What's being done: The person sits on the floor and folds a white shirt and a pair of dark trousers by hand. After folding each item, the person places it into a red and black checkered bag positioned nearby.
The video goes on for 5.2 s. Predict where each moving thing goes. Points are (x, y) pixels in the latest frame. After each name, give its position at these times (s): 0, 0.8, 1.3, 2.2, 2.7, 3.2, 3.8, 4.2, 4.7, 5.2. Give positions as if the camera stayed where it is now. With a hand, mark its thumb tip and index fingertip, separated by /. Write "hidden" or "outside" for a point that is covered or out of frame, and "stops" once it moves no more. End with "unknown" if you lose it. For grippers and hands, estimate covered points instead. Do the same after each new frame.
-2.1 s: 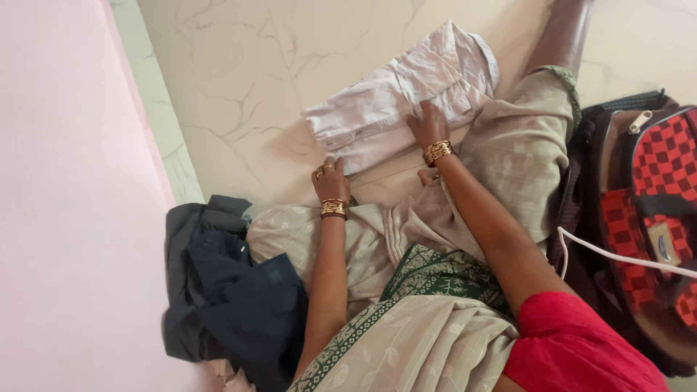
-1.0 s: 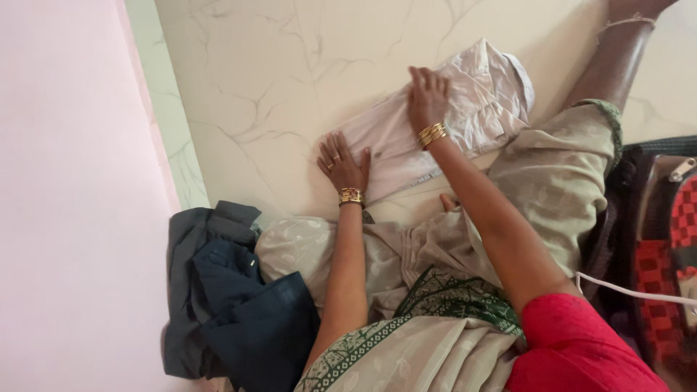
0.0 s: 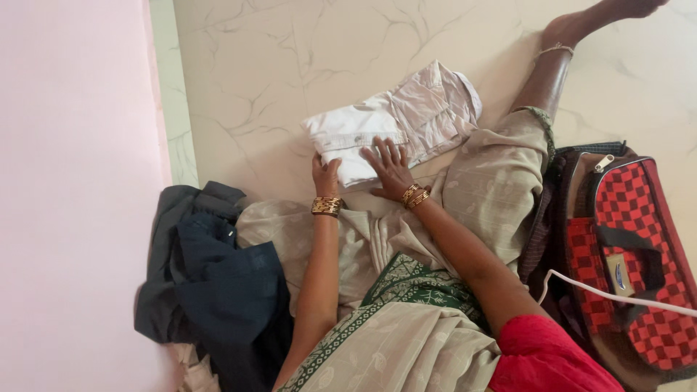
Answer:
white collared shirt: (390, 124) (439, 112) (359, 153) (361, 150) (362, 151) (439, 189) (467, 213) (489, 227) (570, 265) (566, 264)
left hand: (338, 159)/(324, 146) (385, 180)/(386, 170) (342, 182)/(317, 174) (343, 177)/(313, 176) (342, 171)/(343, 160) (403, 220)/(422, 211) (417, 196)/(411, 166) (464, 228)/(454, 179) (515, 274)/(530, 227) (517, 219)/(517, 214)
right hand: (371, 192)/(364, 149) (432, 133)/(430, 129) (378, 178)/(384, 168) (375, 171)/(379, 154) (384, 169)/(385, 158) (473, 171)/(448, 158) (503, 228)/(501, 215) (513, 238)/(514, 230) (556, 270)/(579, 249) (534, 280)/(584, 278)

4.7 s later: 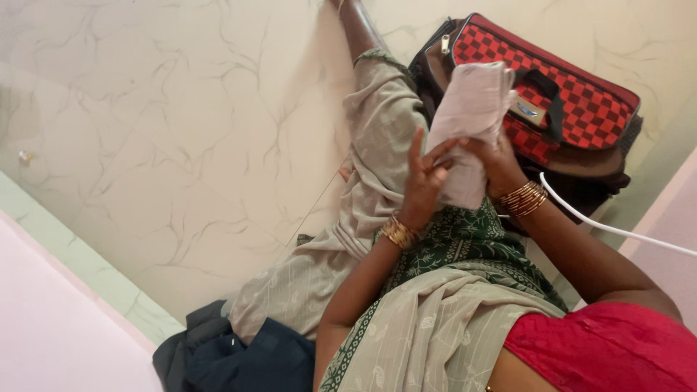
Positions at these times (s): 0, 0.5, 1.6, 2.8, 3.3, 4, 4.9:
white collared shirt: (470, 128) (474, 128) (454, 142) (435, 117) (450, 101) (427, 96) (423, 98)
red and black checkered bag: (536, 109) (536, 109) (495, 129) (503, 122) (517, 98) (520, 93) (520, 93)
left hand: (441, 172)/(419, 128) (423, 125)/(424, 120) (393, 76)/(437, 74) (392, 114)/(401, 114) (417, 116)/(414, 108) (422, 135)/(411, 122) (418, 130)/(415, 123)
right hand: (464, 141)/(471, 109) (465, 161)/(495, 127) (461, 158)/(482, 121) (441, 99)/(447, 81) (461, 43)/(478, 28) (415, 106)/(432, 69) (428, 110)/(418, 81)

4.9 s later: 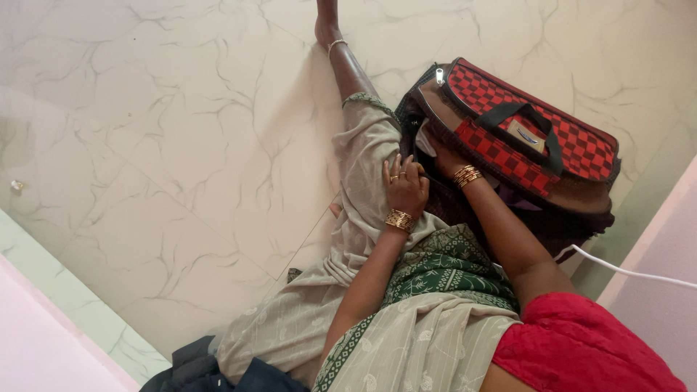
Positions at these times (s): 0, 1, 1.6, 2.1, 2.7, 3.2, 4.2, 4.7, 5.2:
white collared shirt: (426, 142) (440, 141) (446, 135) (470, 169) stops
navy blue trousers: (245, 378) (245, 378) (245, 378) (245, 378) (245, 378) outside outside outside (342, 301)
left hand: (420, 175)/(418, 168) (424, 175)/(422, 167) (431, 173)/(428, 157) (404, 196)/(391, 174) (250, 358)/(229, 366) outside outside (272, 325)/(271, 326) (423, 260)/(418, 252)
right hand: (431, 151)/(421, 125) (457, 121)/(467, 100) (466, 99)/(483, 86) (389, 119)/(393, 100) (342, 197)/(335, 185) (344, 202)/(342, 193) (341, 216)/(336, 208) (336, 213)/(334, 207) (337, 211)/(333, 200)

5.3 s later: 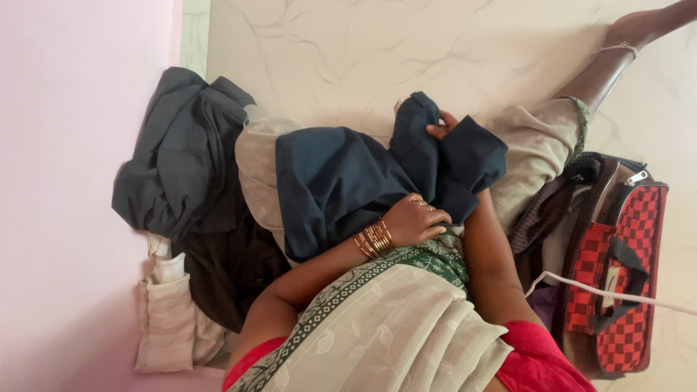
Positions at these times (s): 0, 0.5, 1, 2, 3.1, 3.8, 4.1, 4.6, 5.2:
navy blue trousers: (370, 182) (421, 116) (414, 99) outside outside outside outside outside outside
left hand: (443, 232)/(445, 223) (421, 234)/(418, 198) (290, 88)/(290, 91) outside outside outside outside outside outside
right hand: (429, 127)/(429, 115) (532, 111)/(547, 104) (532, 114)/(550, 103) outside outside outside (503, 1)/outside (495, 14)/outside (506, 24)/outside

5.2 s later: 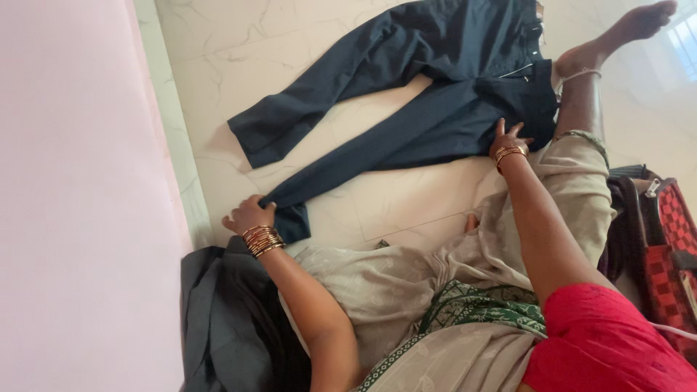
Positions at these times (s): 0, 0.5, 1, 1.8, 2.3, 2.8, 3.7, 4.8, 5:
navy blue trousers: (430, 98) (434, 102) (435, 99) (421, 86) (415, 94) (408, 100) (410, 110) (402, 101) (403, 111)
left hand: (273, 206)/(259, 199) (255, 184)/(244, 189) (246, 193)/(240, 187) (223, 193)/(222, 187) (223, 190)/(218, 187) (243, 196)/(230, 191) (195, 189)/(168, 189) (185, 194)/(175, 200) (187, 193)/(158, 195)
right hand: (498, 148)/(504, 117) (513, 149)/(527, 125) (361, 108)/(365, 109) (195, 75)/(197, 74) (309, 114)/(305, 88) (442, 114)/(463, 98) (337, 135)/(331, 116) (212, 123)/(206, 109) (232, 137)/(224, 108)

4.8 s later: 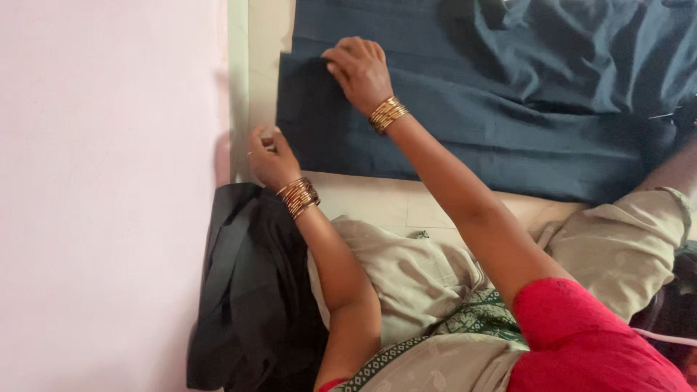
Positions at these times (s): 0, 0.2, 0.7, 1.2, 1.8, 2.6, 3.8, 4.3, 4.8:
navy blue trousers: (501, 98) (497, 110) (497, 110) (497, 110) (497, 110) (497, 110) (497, 110) (497, 110) (502, 117)
left hand: (282, 128)/(269, 131) (284, 127)/(257, 121) (296, 122)/(281, 115) (301, 122)/(289, 114) (331, 138)/(320, 133) (369, 182)/(359, 174) (353, 192)/(345, 188) (353, 189)/(341, 180) (346, 185)/(338, 181)
right hand: (331, 64)/(330, 49) (335, 85)/(338, 53) (310, 108)/(312, 73) (300, 123)/(301, 89) (490, 146)/(495, 133) (578, 182)/(602, 173) (621, 176)/(630, 175) (618, 174)/(625, 169) (673, 174)/(670, 176)

